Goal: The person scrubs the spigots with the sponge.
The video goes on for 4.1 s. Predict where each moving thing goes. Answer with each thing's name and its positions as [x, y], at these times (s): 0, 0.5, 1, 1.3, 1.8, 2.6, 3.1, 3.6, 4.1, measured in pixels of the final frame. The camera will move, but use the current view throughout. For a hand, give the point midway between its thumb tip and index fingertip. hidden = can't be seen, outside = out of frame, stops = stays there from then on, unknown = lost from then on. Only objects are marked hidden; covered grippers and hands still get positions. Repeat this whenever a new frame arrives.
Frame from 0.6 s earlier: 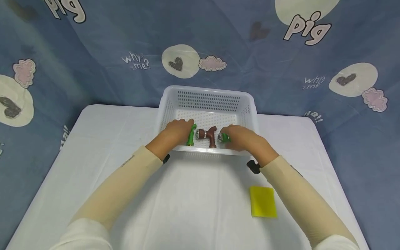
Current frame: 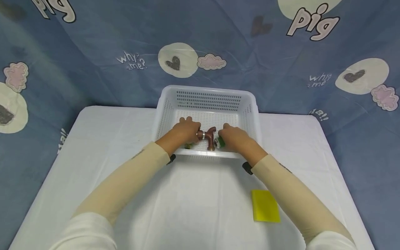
green spigot: [188, 144] [183, 145] [178, 145] [178, 128] [135, 192] [101, 213] [102, 212] [98, 208] [96, 212]
brown spigot: [209, 135] [202, 134] [201, 134] [200, 116] [161, 182] [126, 206] [130, 201] stops
green spigot: [221, 142] [224, 130] [225, 130] [230, 122] [194, 182] [164, 204] stops
left hand: [192, 138] [185, 130] [184, 132] [180, 117] [144, 180] [112, 199] [105, 194] [102, 193] [140, 194]
right hand: [217, 141] [220, 129] [221, 129] [223, 121] [186, 178] [159, 200] [162, 203] [178, 213] [189, 213]

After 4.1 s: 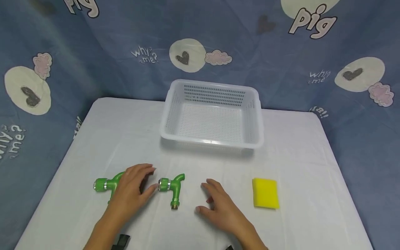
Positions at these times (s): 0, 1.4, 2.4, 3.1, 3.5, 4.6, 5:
green spigot: [174, 185] [197, 188] [207, 187] [204, 178] [203, 178] [196, 177] [200, 180]
yellow sponge: [266, 193] [209, 189] [224, 179] [221, 189] [222, 182] [210, 187] [217, 180]
left hand: [150, 177] [190, 186] [197, 185] [191, 177] stops
right hand: [194, 195] [203, 192] [215, 181] [214, 192] [217, 187] [202, 192] [209, 185]

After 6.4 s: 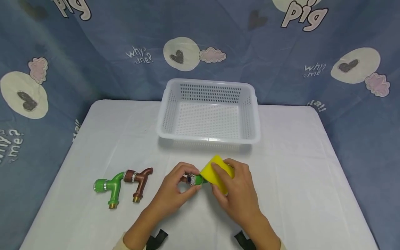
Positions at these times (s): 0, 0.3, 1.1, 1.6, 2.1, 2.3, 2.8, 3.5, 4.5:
green spigot: [199, 180] [203, 177] [208, 191] [207, 186] [206, 187] [206, 182] [199, 176] [196, 173] [195, 169]
yellow sponge: [216, 173] [224, 172] [218, 178] [227, 179] [222, 182] [227, 183] [220, 184] [216, 180] [215, 180]
left hand: [194, 181] [193, 183] [195, 190] [194, 184] [192, 185] [190, 181] [182, 175] [181, 172] [179, 167]
right hand: [208, 175] [216, 174] [209, 180] [218, 177] [214, 181] [216, 181] [213, 182] [210, 181] [207, 182]

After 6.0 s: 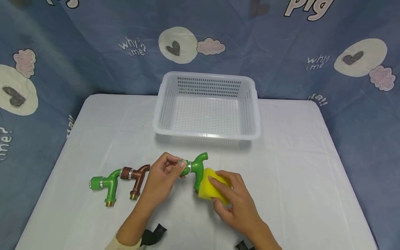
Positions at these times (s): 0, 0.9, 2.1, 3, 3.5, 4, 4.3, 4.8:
green spigot: [196, 167] [197, 167] [221, 118] [232, 122] stops
yellow sponge: [213, 186] [215, 190] [217, 199] [220, 194] stops
left hand: [178, 162] [180, 164] [202, 117] [218, 118] [218, 115] [153, 137] [128, 160] [124, 173]
right hand: [207, 187] [208, 189] [210, 198] [213, 193] stops

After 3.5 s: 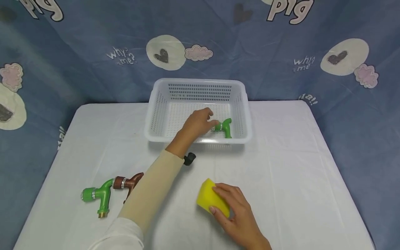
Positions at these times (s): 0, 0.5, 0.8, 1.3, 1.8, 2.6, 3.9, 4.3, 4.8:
brown spigot: [129, 183] [129, 183] [129, 183] [130, 184] [173, 184] [190, 194] [193, 189] stops
yellow sponge: [212, 197] [212, 196] [210, 196] [211, 198] [201, 197] [208, 187] [220, 174] [212, 177] [229, 168]
left hand: [209, 119] [144, 144] [120, 169] [116, 182] [161, 184] [180, 191] [183, 188] stops
right hand: [206, 197] [205, 197] [203, 197] [205, 198] [195, 197] [202, 190] [211, 177] [203, 179] [219, 169]

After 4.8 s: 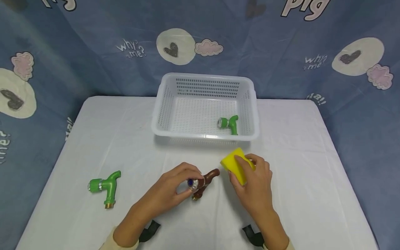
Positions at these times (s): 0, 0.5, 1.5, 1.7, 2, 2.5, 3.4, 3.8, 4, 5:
brown spigot: [202, 183] [202, 185] [210, 185] [207, 177] [206, 176] [208, 177] [199, 169] [200, 168] [198, 167] [202, 173]
yellow sponge: [236, 165] [219, 172] [221, 189] [220, 193] [225, 191] [226, 182] [225, 197] [211, 187] [209, 187] [223, 182]
left hand: [192, 183] [197, 187] [194, 184] [191, 178] [189, 176] [190, 177] [184, 171] [187, 172] [186, 171] [191, 172]
right hand: [226, 166] [210, 173] [209, 180] [207, 186] [214, 184] [219, 177] [216, 190] [204, 187] [198, 190] [214, 184]

